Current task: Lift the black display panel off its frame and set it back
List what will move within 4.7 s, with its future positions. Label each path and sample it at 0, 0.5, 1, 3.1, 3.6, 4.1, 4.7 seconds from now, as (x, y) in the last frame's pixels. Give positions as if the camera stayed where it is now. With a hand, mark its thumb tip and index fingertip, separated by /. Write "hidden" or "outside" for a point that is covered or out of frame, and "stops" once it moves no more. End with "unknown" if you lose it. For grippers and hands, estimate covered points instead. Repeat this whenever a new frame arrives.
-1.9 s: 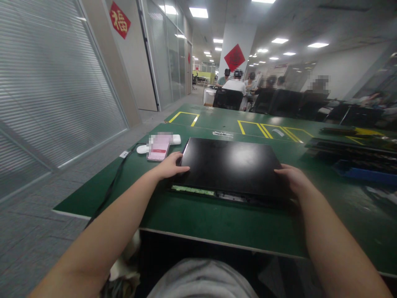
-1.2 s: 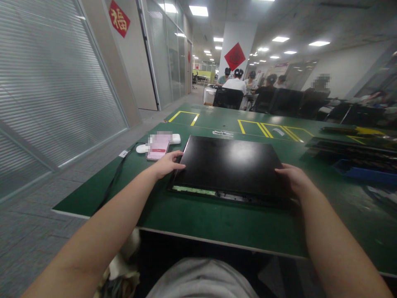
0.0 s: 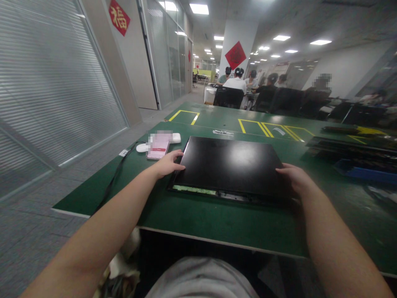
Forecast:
right hand: (275, 171)/(274, 164) (275, 171)/(274, 163) (274, 172)/(273, 165) (272, 171)/(272, 166) (276, 166)/(280, 160) (277, 167)/(280, 158) (273, 168)/(276, 161)

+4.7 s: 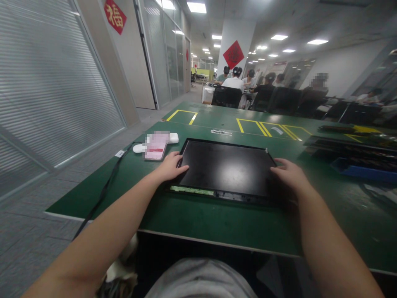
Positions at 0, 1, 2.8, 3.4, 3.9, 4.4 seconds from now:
left hand: (188, 167)/(184, 158) (189, 167)/(185, 156) (194, 178)/(195, 165) unknown
right hand: (271, 168)/(273, 161) (284, 166)/(281, 164) (295, 206)/(289, 197) (301, 204)/(287, 198) (298, 204)/(288, 198) (295, 203)/(285, 195)

